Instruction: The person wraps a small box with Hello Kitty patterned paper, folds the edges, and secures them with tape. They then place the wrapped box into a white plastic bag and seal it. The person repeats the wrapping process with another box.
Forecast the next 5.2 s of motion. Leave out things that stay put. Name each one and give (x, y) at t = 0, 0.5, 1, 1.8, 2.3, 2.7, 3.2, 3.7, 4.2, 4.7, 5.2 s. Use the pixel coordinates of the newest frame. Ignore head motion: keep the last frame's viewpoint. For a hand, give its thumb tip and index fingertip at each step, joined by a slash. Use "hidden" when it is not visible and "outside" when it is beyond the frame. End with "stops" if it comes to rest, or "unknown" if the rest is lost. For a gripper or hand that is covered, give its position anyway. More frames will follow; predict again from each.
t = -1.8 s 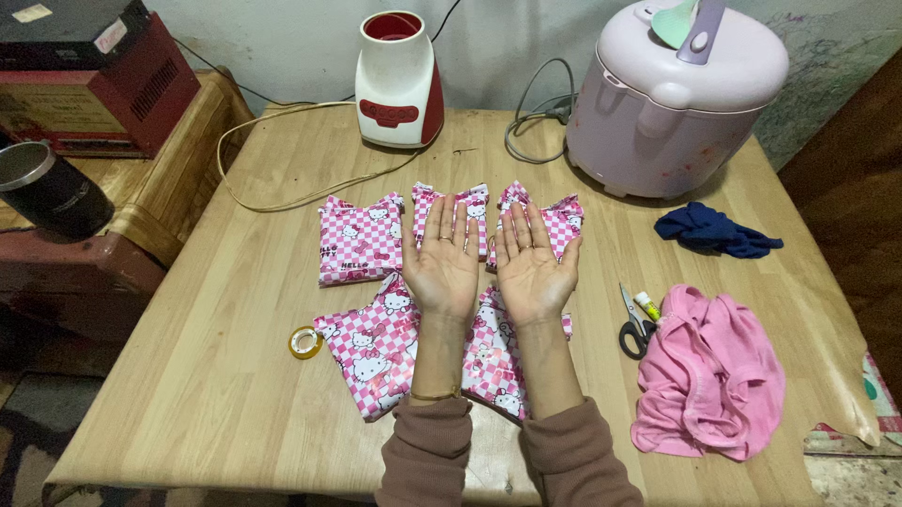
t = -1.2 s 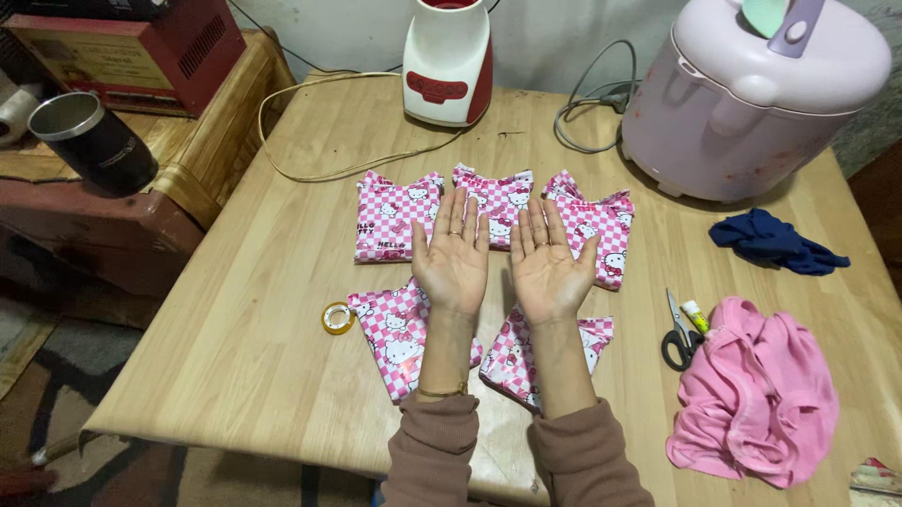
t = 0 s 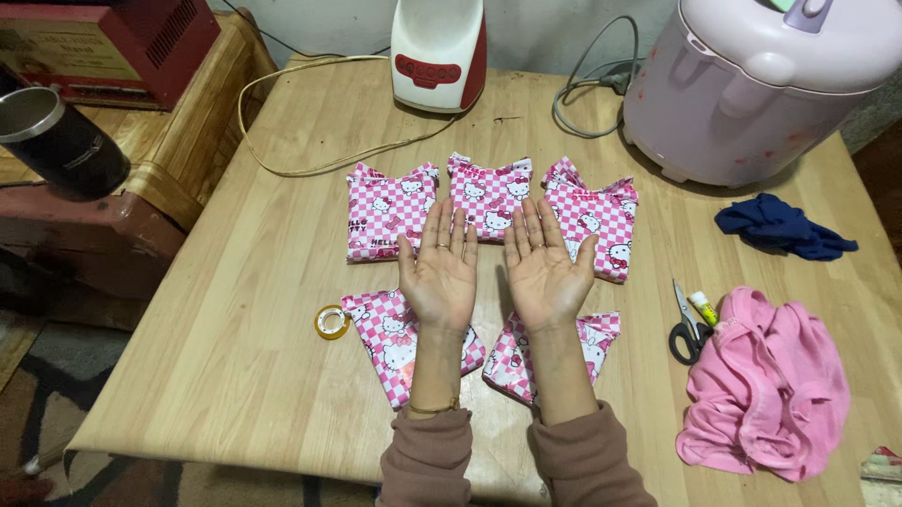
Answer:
pink checkered Hello Kitty wrapped package: (543, 361) (543, 361) (543, 361) (554, 303) (548, 305) (557, 309) (561, 308) (553, 325) (554, 323) (557, 320) (558, 315)
left hand: (398, 235)/(438, 199) (524, 280)/(526, 273) (537, 318)/(508, 276) (523, 303)/(516, 275) (530, 314)/(517, 291) (507, 336)/(528, 302) (515, 331)/(529, 305) (547, 321)/(530, 303) stops
right hand: (598, 233)/(541, 200) (584, 246)/(497, 243) (645, 283)/(624, 292) (581, 304)/(605, 257) (567, 309)/(579, 296) (576, 332)/(581, 296) (581, 329)/(595, 309) (570, 321)/(582, 295) (571, 322)/(575, 301) (582, 322)/(575, 309) (576, 325)/(580, 301)

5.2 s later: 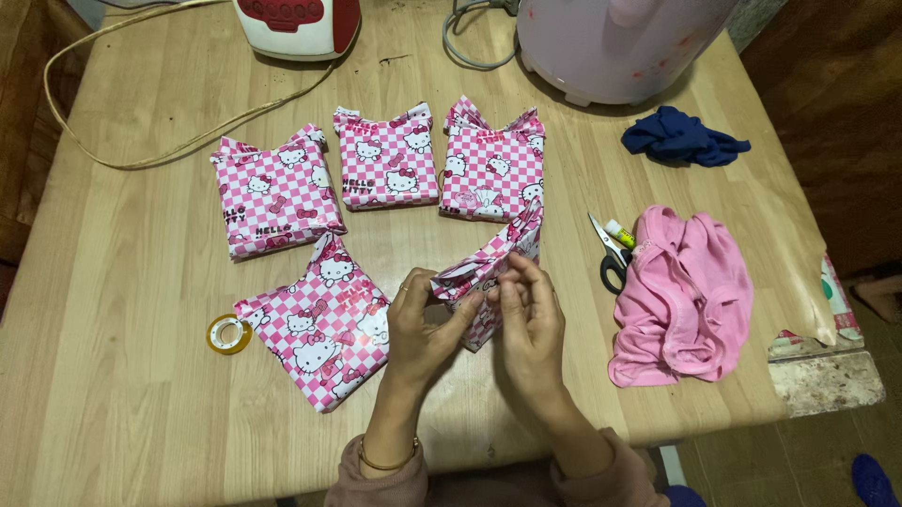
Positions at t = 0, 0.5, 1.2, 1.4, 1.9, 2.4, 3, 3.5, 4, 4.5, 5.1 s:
pink checkered Hello Kitty wrapped package: (486, 282) (491, 278) (496, 271) (496, 265) (500, 261) (499, 263) (513, 265) (505, 259) (481, 253) (504, 287) (478, 308)
left hand: (479, 297)/(456, 281) (482, 298)/(460, 280) (487, 301)/(465, 279) (490, 302)/(465, 280) (491, 305)/(466, 288) (491, 300)/(470, 283) (498, 312)/(481, 292) (466, 291)/(464, 265) (462, 272)/(450, 221) (484, 287)/(492, 277) (475, 303)/(464, 278)
right hand: (506, 288)/(508, 259) (507, 280)/(513, 264) (513, 276)/(517, 264) (508, 275)/(513, 259) (512, 268)/(508, 264) (513, 273)/(517, 259) (528, 272)/(524, 272) (543, 293)/(552, 264) (511, 256)/(513, 244) (511, 281)/(510, 286) (501, 295)/(494, 305)

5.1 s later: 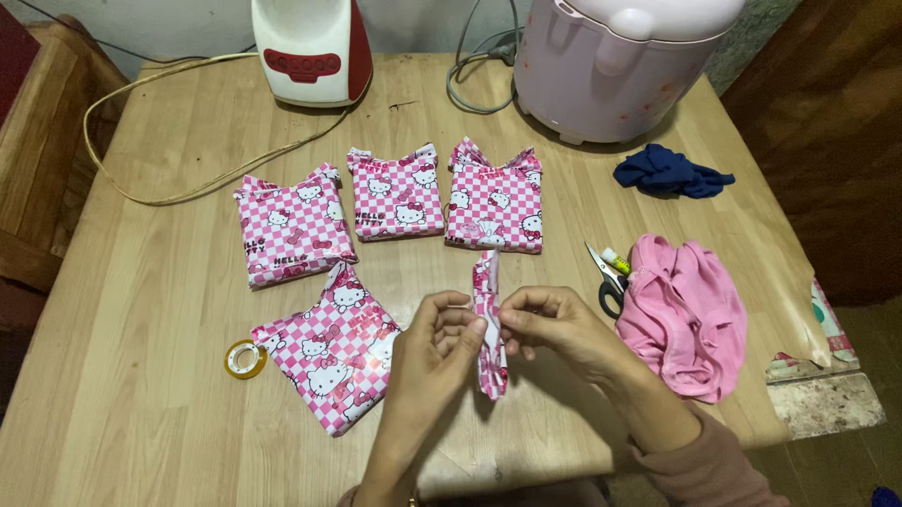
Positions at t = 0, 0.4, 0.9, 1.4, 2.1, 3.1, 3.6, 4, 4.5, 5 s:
pink checkered Hello Kitty wrapped package: (488, 327) (479, 320) (480, 320) (492, 302) (510, 239) (500, 244) (502, 244) (493, 265) (501, 289) (503, 288)
small scrap of clear tape: hidden hidden hidden hidden hidden hidden (514, 260) (600, 240) hidden hidden
left hand: (485, 321)/(474, 298) (479, 330)/(457, 292) (482, 326)/(466, 295) (467, 343)/(465, 291) (498, 282)/(478, 243) (469, 282)/(459, 255) (454, 269)/(449, 240) (435, 274)/(431, 253) (446, 294)/(442, 277) (450, 292)/(443, 278)
right hand: (509, 315)/(502, 325) (490, 315)/(484, 324) (492, 318)/(484, 323) (503, 323)/(495, 332) (515, 265)/(505, 272) (528, 265)/(511, 270) (557, 257)/(546, 261) (604, 248)/(595, 248) (579, 241)/(576, 238) (613, 228)/(604, 221)

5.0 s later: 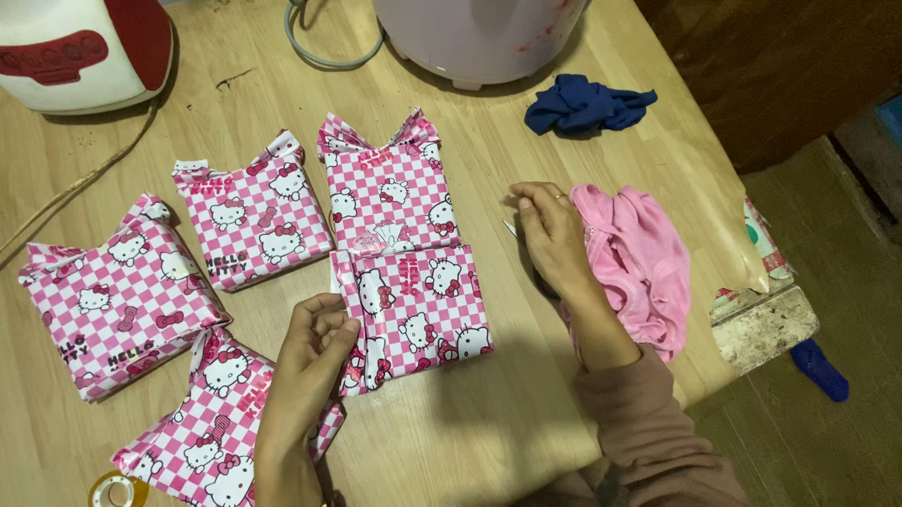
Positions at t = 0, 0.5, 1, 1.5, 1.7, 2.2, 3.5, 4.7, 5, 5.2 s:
small scrap of clear tape: hidden hidden hidden (506, 231) (522, 221) (520, 221) (511, 224) (508, 231) (501, 235) (505, 241)
left hand: (354, 324)/(345, 303) (357, 324)/(347, 303) (315, 332)/(290, 305) (505, 231)/(507, 220) (519, 223)/(518, 217) (510, 224)/(516, 221) (507, 228)/(496, 206) (502, 237)/(498, 209) (431, 259)/(423, 233) (329, 300)/(322, 277)
right hand: (525, 199)/(514, 191) (495, 224)/(498, 217) (495, 234)/(490, 217) (509, 238)/(507, 230) (518, 226)/(520, 221) (529, 220)/(529, 213) (519, 230)/(527, 195) (512, 220)/(512, 215) (522, 230)/(503, 218) (530, 228)/(506, 209)

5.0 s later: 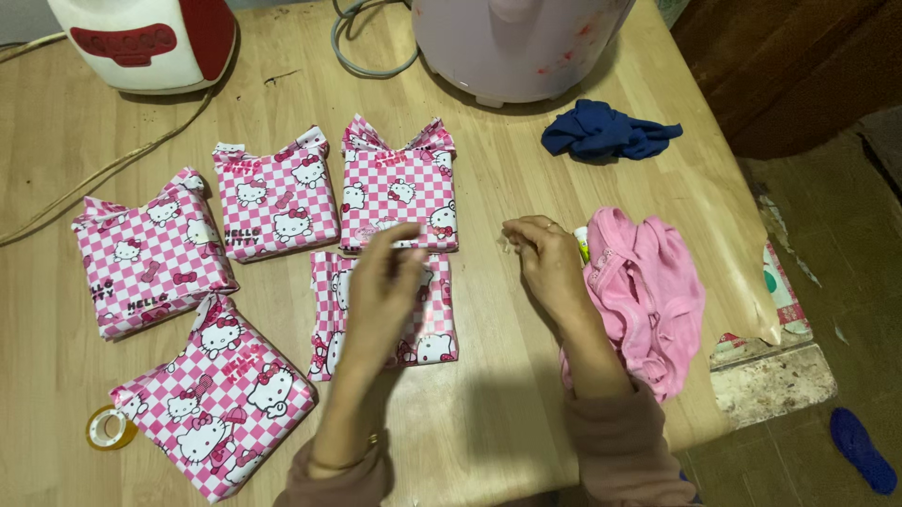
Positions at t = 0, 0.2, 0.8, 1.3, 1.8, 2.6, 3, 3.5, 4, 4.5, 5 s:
pink checkered Hello Kitty wrapped package: (386, 313) (386, 313) (350, 326) (327, 308) (333, 322) (327, 332) (327, 332) (319, 333) (316, 357) (342, 349) (415, 351)
left hand: (425, 252)/(424, 228) (326, 276)/(324, 256) (322, 312)/(338, 301) (328, 291)/(328, 290) (282, 309)/(289, 294) (294, 309)/(318, 300) (291, 310)/(315, 294) (287, 310)/(295, 310) (288, 314)/(277, 317) (281, 297)/(294, 294) (399, 375)/(352, 310)
right hand: (526, 241)/(509, 227) (531, 239)/(509, 217) (458, 259)/(450, 247) (391, 289)/(369, 267) (339, 281)/(337, 262) (330, 274)/(334, 240) (332, 277)/(339, 244) (321, 295)/(326, 273) (323, 339)/(323, 316) (369, 314)/(359, 319) (476, 270)/(441, 305)

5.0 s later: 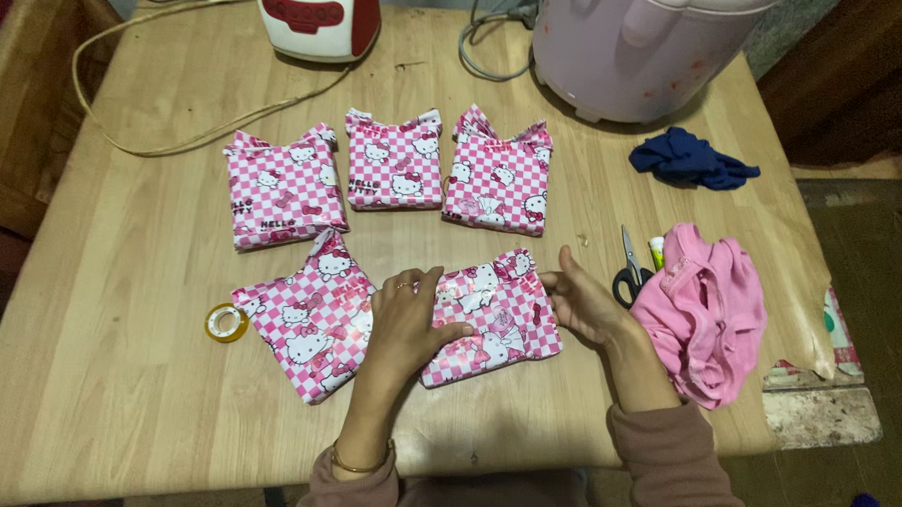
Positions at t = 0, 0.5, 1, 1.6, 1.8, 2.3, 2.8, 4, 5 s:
left hand: (474, 334)/(440, 271) (476, 329)/(437, 282) (493, 345)/(453, 303) (492, 347)/(460, 300) (491, 344)/(460, 299) (486, 345)/(456, 299) stops
right hand: (556, 255)/(514, 285) (545, 251)/(540, 269) (489, 239)/(492, 223) (500, 303)/(480, 275) (499, 304)/(479, 280) (500, 296)/(475, 276) (502, 299)/(476, 278) (489, 288)/(486, 273) (543, 306)/(540, 287)

